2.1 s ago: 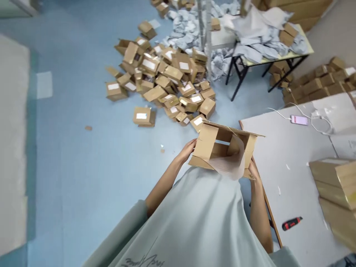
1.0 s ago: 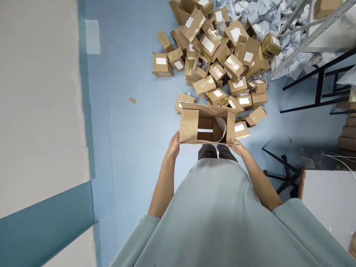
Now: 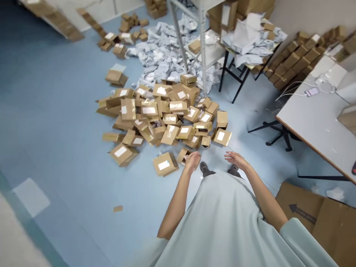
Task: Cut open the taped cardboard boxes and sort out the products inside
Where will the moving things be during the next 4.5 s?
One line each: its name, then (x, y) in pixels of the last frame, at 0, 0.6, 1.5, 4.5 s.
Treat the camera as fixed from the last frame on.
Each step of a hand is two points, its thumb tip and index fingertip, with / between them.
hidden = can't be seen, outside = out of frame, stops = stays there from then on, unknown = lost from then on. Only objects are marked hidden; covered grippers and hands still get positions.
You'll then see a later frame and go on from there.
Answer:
taped cardboard box with white label: hidden outside outside (332, 135)
left hand: (198, 151)/(198, 153) (312, 159)/(297, 157) outside unknown
right hand: (228, 152)/(226, 153) (311, 166)/(302, 164) outside (344, 151)/(343, 147)

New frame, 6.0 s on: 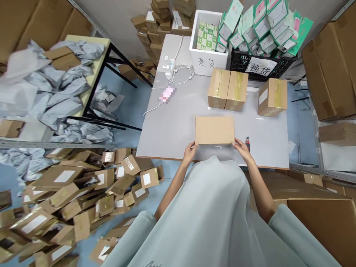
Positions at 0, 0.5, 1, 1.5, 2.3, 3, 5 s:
taped cardboard box with white label: (214, 131) (215, 130) (213, 139) (213, 141) (211, 138) (211, 132) (211, 136)
left hand: (199, 143)/(198, 141) (199, 146)/(197, 142) (194, 142)/(194, 136) (194, 152)/(195, 148) (192, 144)/(192, 142) (191, 147)/(190, 142) (196, 139)/(196, 135)
right hand: (231, 143)/(231, 138) (230, 144)/(231, 138) (233, 142)/(233, 136) (232, 149)/(230, 145) (232, 144)/(230, 140) (233, 146)/(231, 142) (225, 140)/(222, 136)

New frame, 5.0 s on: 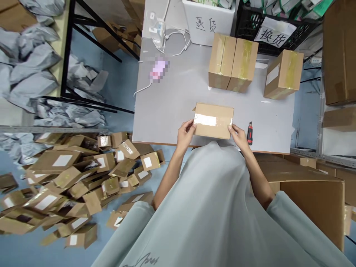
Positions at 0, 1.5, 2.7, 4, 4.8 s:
taped cardboard box with white label: (213, 121) (219, 122) (228, 121) (211, 125) (212, 125)
yellow-taped cardboard box: (222, 62) (222, 62) (222, 62) (222, 62) (235, 62)
yellow-taped cardboard box: (243, 65) (243, 65) (243, 65) (243, 65) (260, 63)
left hand: (196, 123)/(196, 119) (198, 126)/(194, 124) (215, 129)/(214, 119) (186, 111)/(189, 113) (222, 74)/(216, 74)
right hand: (229, 125)/(225, 121) (240, 127)/(237, 122) (251, 129)/(250, 129) (236, 122)/(235, 126) (249, 85)/(252, 87)

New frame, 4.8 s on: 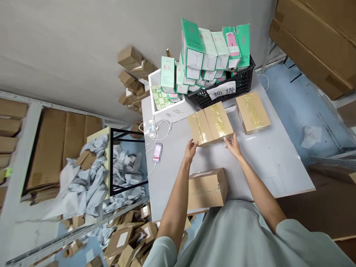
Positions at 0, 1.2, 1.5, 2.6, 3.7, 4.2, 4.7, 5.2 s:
taped cardboard box with white label: (206, 190) (208, 185) (209, 183) (211, 181) (206, 183) (206, 184) (199, 183) (206, 181)
red and black utility knife: hidden (240, 182) (195, 195) (187, 201) (237, 185) (241, 184) (225, 199) (198, 208)
yellow-taped cardboard box: (201, 128) (210, 125) stops
yellow-taped cardboard box: (219, 122) (226, 122) stops
left hand: (198, 139)/(195, 137) (186, 197)/(183, 180) (189, 201)/(191, 182) (190, 200)/(192, 181) (192, 185)/(186, 185) (192, 184)/(187, 184) (174, 190)/(176, 185) (192, 192)/(193, 182)
right hand: (223, 137)/(231, 130) (238, 174)/(241, 172) (196, 192)/(205, 187) (184, 197)/(191, 194) (230, 186)/(231, 186) (232, 186)/(233, 183) (220, 183)/(228, 188) (197, 195)/(208, 200)

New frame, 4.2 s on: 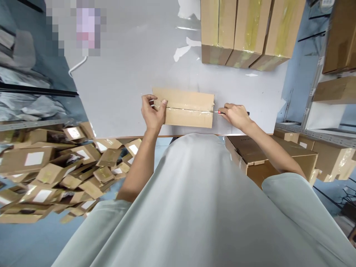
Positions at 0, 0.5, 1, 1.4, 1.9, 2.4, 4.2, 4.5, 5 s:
taped cardboard box with white label: (184, 108) (170, 106) (172, 106) (163, 108) (161, 107) (158, 105) (161, 111) (157, 110) (165, 108)
red and black utility knife: (233, 113) (213, 122) (192, 116) (192, 112) (151, 120) (137, 121) (136, 127) (135, 124) (142, 127)
left hand: (167, 99)/(156, 98) (134, 98)/(134, 96) (161, 112)/(162, 104) (149, 113)/(137, 87) (148, 112)/(135, 88) (147, 112)/(135, 89) (144, 118)/(140, 97) (139, 115)/(133, 95) (149, 133)/(150, 113)
right hand: (220, 113)/(219, 113) (208, 107)/(212, 116) (181, 106)/(195, 115) (183, 106)/(193, 116) (140, 122)/(153, 119) (129, 124)/(137, 119) (127, 126)/(135, 125) (128, 129)/(140, 122) (136, 132)/(144, 119)

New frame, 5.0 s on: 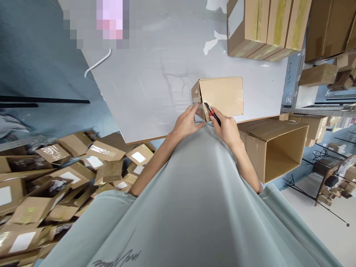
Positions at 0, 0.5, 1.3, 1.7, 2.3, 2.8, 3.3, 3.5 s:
right hand: (212, 117)/(209, 108) (210, 116)/(208, 108) (210, 118)/(210, 111) (209, 120)/(211, 114) (209, 120)/(209, 114) (209, 117)/(208, 115) unknown

